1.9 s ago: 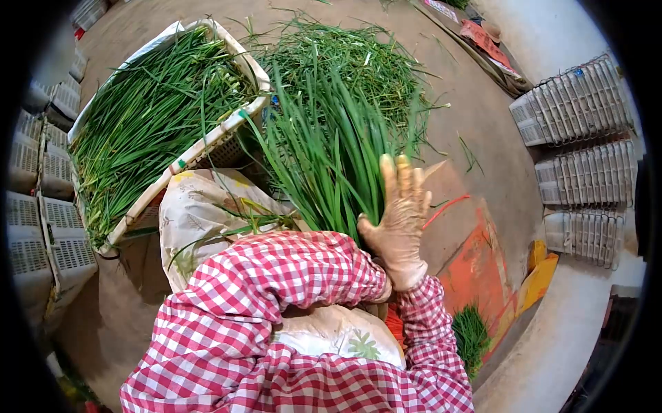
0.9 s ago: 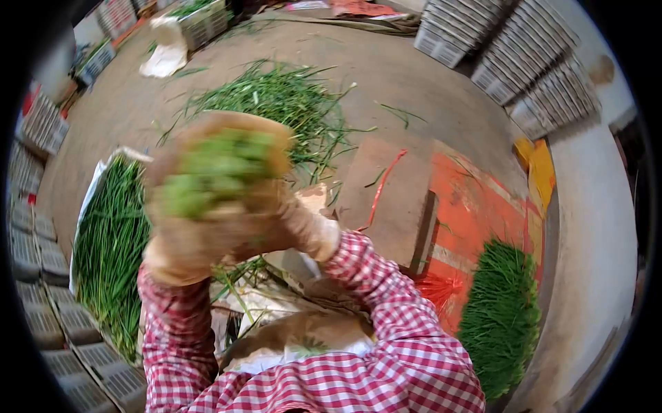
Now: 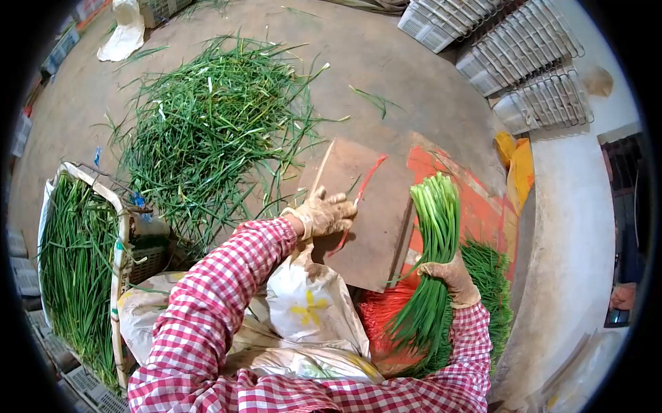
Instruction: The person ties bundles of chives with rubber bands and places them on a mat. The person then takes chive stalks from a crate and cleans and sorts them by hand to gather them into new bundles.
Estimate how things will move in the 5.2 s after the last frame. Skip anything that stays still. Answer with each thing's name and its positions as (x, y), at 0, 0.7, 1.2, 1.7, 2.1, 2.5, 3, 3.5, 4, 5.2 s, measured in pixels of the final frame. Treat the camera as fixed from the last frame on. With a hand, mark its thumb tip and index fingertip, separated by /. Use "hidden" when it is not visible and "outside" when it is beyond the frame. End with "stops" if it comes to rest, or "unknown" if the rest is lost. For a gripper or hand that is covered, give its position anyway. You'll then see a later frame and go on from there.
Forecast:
trimmed bundle of chives: (437, 258) (316, 244) (282, 277) hidden hidden hidden hidden hidden hidden hidden
loose bunch of chives: hidden hidden hidden hidden (73, 328) (74, 318) (74, 316) (66, 325) (57, 313) (39, 319)
left hand: (349, 224)/(354, 209) (42, 269)/(46, 247) (107, 356)/(99, 353) (103, 363)/(94, 363) (105, 368)/(99, 367) (103, 372)/(97, 370) (102, 372)/(97, 370) (99, 382)/(96, 382) (69, 319)/(56, 316) unknown
right hand: (425, 265)/(425, 241) (355, 217)/(373, 173) (353, 214)/(354, 178) (95, 287)/(83, 267) (94, 331)/(66, 327) (82, 313)/(58, 305) (84, 312)/(66, 306) (77, 319)/(53, 299) (69, 315)/(57, 297) unknown

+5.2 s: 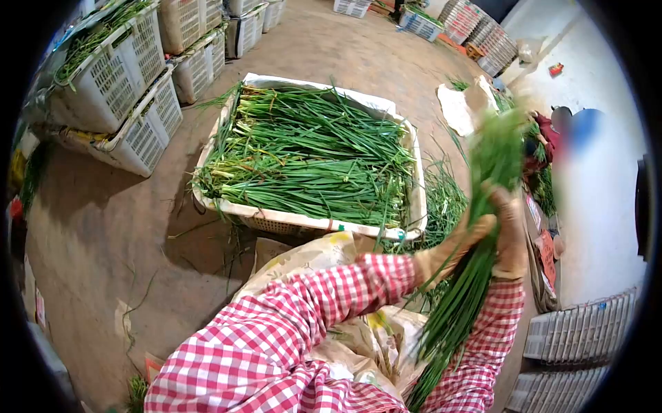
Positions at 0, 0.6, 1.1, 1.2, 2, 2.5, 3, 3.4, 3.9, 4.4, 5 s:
loose bunch of chives: (478, 237) (410, 266) (364, 279) (348, 314) (299, 288) (317, 304) (317, 307) (317, 305) (376, 298) (438, 343) (400, 306)
left hand: (479, 219)/(492, 203) (397, 264)/(419, 272) (299, 313)/(308, 314) (297, 332)/(308, 333) (262, 339)/(280, 326) (281, 345)/(309, 328) (283, 338)/(315, 317) (285, 338)/(305, 324) (339, 337)/(353, 317) (452, 306)/(450, 315) (408, 292)/(410, 301)
right hand: (489, 192)/(491, 173) (357, 343)/(372, 314) (404, 346)/(370, 318) (424, 330)/(387, 303) (386, 283)/(387, 279) (391, 311)/(399, 316) (421, 311)/(433, 290) (375, 309)/(377, 302) (412, 321)/(406, 316) (448, 316)/(445, 313) (399, 318)/(416, 309)

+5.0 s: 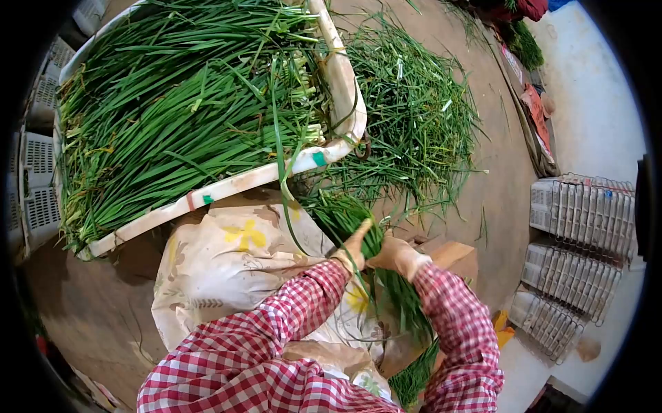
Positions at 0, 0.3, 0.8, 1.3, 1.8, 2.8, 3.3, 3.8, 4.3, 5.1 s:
loose bunch of chives: (367, 243) (374, 259) (454, 247) (406, 268) (253, 310) (246, 354) (240, 307) (238, 312) (246, 334) (239, 361)
left hand: (373, 219)/(382, 224) (383, 250)/(395, 258) (432, 299)/(453, 276) (392, 342)/(433, 313) (217, 379)/(239, 370) (233, 409)/(260, 367) (214, 358)/(224, 344) (213, 376)/(226, 331) (228, 405)/(241, 364) (220, 410)/(241, 359)
right hand: (368, 265)/(392, 235) (385, 289)/(396, 267) (420, 312)/(470, 283) (375, 351)/(407, 336) (438, 384)/(370, 324) (355, 358)/(354, 305) (359, 353)/(354, 341) (462, 237)/(468, 225) (379, 319)/(379, 305) (448, 298)/(435, 292)

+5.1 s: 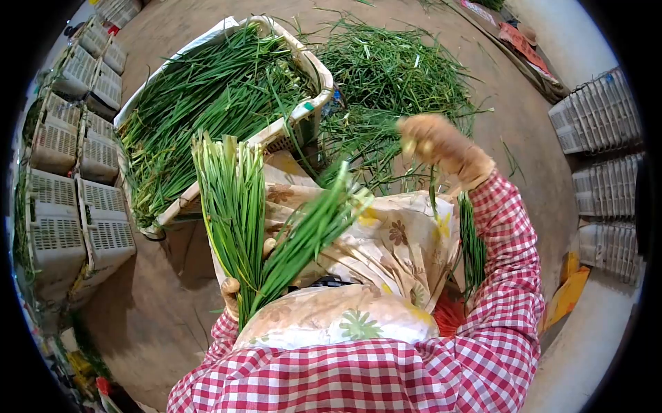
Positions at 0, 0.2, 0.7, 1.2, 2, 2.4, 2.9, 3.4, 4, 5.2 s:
loose bunch of chives: (259, 227) (258, 225) (266, 227) (275, 228) (274, 212) (267, 205) (269, 213) (289, 217) (296, 214) (302, 219)
yellow withered chive leaf: hidden hidden hidden hidden hidden hidden (276, 219) (287, 214) (295, 216) (291, 217)
left hand: (237, 282)/(264, 239) (237, 278)/(266, 237) (242, 277)/(265, 234) (250, 272)/(279, 232) (253, 287)/(263, 246) (263, 280)/(265, 240) (277, 273)/(266, 231) (271, 259)/(267, 232) (278, 259)/(276, 237) (265, 253)/(280, 247)
right hand: (404, 130)/(400, 137) (433, 112)/(438, 92) (358, 180)/(349, 185) (380, 170)/(377, 165) (349, 165)/(342, 180) (452, 77)/(454, 73) (294, 203)/(319, 141) (357, 134)/(339, 126) (395, 74)/(385, 58) (356, 110)/(357, 110)

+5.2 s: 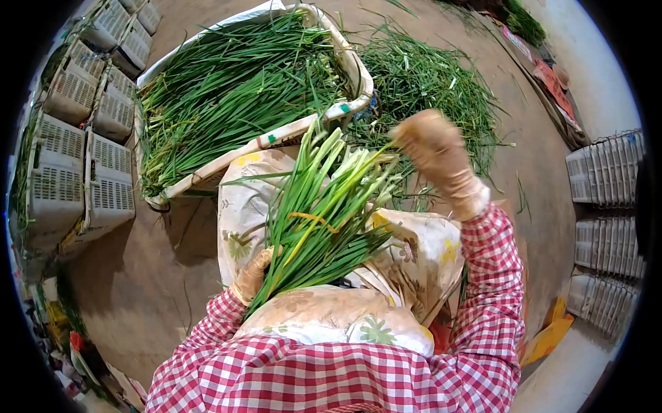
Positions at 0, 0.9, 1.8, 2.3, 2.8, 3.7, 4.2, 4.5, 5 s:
loose bunch of chives: (321, 222) (304, 216) (301, 217) (303, 219) (304, 216) (304, 220) (299, 219) stops
yellow withered chive leaf: (310, 218) (311, 213) (308, 207) (281, 246) (462, 165) hidden hidden hidden hidden
left hand: (277, 250)/(292, 245) (283, 251)/(285, 233) (276, 242)/(287, 229) (236, 233)/(272, 220) (235, 252)/(274, 230) (230, 266)/(262, 231) (204, 252)/(253, 227) stops
right hand: (404, 128)/(404, 128) (340, 180)/(351, 181) (325, 205)/(337, 197) (332, 335)/(330, 332) (517, 78)/(523, 44) (501, 74)/(507, 79) (445, 130)/(436, 144) (402, 158)/(376, 180) (393, 147)/(392, 156)

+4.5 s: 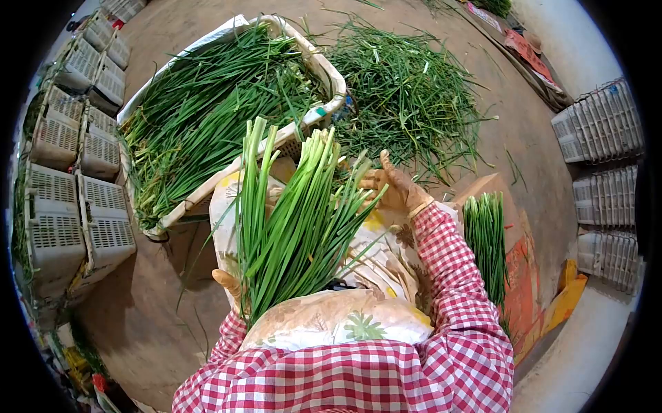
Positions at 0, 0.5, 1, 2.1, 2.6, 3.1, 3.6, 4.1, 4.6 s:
left hand: (205, 275)/(246, 244) (208, 271)/(251, 245) (208, 272)/(248, 246) (221, 276)/(252, 254) (219, 268)/(255, 243) (220, 270)/(254, 244) unknown
right hand: (384, 150)/(363, 176) (372, 141)/(372, 151) (398, 109)/(392, 102) (448, 81)/(452, 78) (343, 198)/(347, 190) (344, 301)/(345, 303) (283, 317)/(290, 314) (396, 244)/(399, 223) (431, 128)/(434, 116)

